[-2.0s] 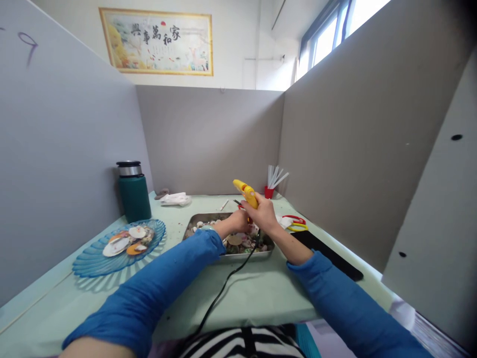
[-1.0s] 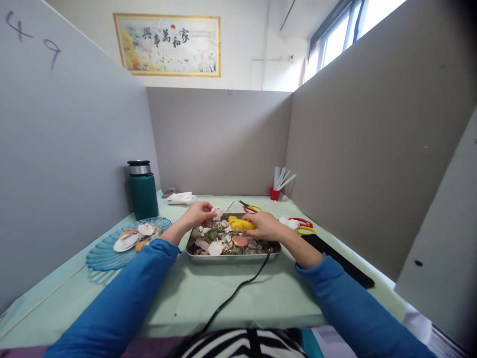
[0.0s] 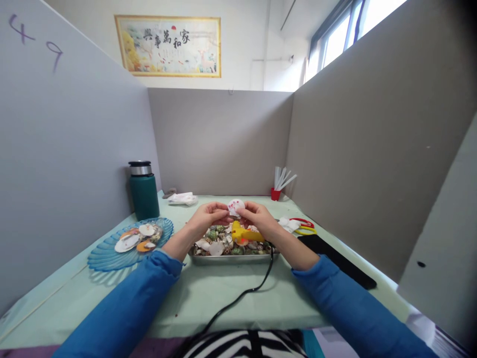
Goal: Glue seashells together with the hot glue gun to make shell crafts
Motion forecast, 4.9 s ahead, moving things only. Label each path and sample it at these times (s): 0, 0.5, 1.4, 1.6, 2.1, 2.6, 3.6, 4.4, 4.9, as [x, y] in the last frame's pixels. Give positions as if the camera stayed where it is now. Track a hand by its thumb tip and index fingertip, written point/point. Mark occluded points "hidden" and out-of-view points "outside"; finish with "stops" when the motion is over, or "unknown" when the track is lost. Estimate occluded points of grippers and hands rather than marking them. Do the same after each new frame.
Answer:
pinkish white seashell piece: [236, 208] [235, 209] [236, 215] [235, 214] [228, 218] [233, 221] [230, 221] [224, 218] [232, 215]
left hand: [230, 212]/[228, 209] [230, 214]/[230, 208] [234, 217]/[239, 213] [231, 213]/[235, 210] [232, 210]/[231, 216] [236, 215]/[235, 218] [234, 213]/[234, 218] [230, 214]/[228, 214] [235, 218]/[235, 213]
right hand: [238, 210]/[238, 214] [237, 210]/[238, 213] [239, 212]/[234, 211] [240, 207]/[234, 213] [234, 216]/[235, 220] [235, 216]/[237, 221] [238, 215]/[238, 221] [231, 241]/[229, 245] [240, 212]/[239, 212]

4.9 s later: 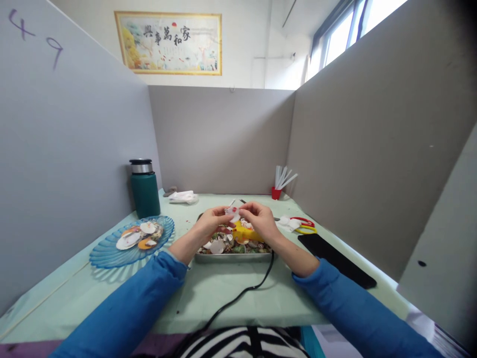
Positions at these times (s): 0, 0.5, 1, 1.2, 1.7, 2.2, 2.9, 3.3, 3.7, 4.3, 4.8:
yellow hot glue gun: [245, 233] [245, 233] [243, 228] [245, 204] [245, 205] [242, 208] [242, 207] [242, 207] [242, 206] [246, 203] [245, 204]
pinkish white seashell piece: [233, 214] [231, 216] [222, 210] [220, 210] [220, 211] [220, 211] [218, 209] stops
left hand: [236, 217]/[236, 211] [232, 210]/[234, 212] [224, 206]/[222, 205] [221, 204]/[218, 205] stops
right hand: [241, 210]/[240, 211] [239, 214]/[242, 214] [247, 231]/[250, 229] [249, 208]/[249, 212] [239, 215]/[240, 214] stops

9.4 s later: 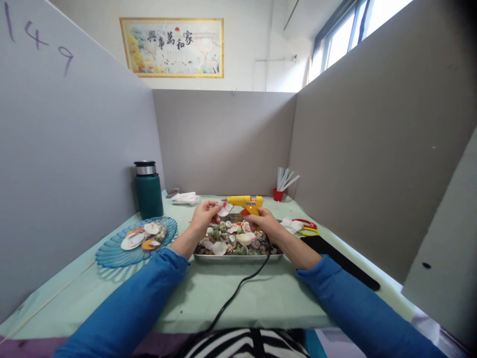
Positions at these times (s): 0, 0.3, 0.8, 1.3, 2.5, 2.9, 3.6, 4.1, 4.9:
yellow hot glue gun: [248, 203] [248, 203] [248, 203] [247, 204] [239, 236] stops
pinkish white seashell piece: [224, 210] [222, 208] [224, 209] [219, 208] [232, 217] stops
left hand: [225, 205]/[220, 206] [222, 204]/[217, 205] [224, 206]/[219, 207] [218, 203]/[213, 205] [234, 210]/[234, 211] [234, 211]/[234, 214] [235, 211]/[231, 216] [234, 211]/[231, 215] [235, 212]/[235, 213]

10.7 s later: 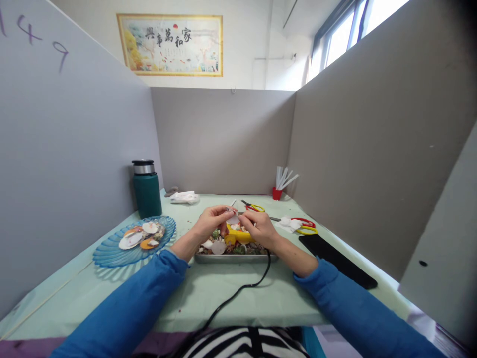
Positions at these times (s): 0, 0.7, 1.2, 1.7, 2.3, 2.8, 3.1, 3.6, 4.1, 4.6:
yellow hot glue gun: [238, 236] [238, 236] [236, 233] [249, 194] [241, 205] stops
pinkish white seashell piece: [233, 218] [230, 216] [218, 207] [219, 208] stops
left hand: [234, 213]/[237, 213] [231, 210]/[232, 212] [220, 202]/[218, 205] stops
right hand: [240, 218]/[243, 228] [237, 222]/[242, 229] [239, 237]/[244, 232] [248, 204]/[248, 206] [238, 218]/[238, 216] stops

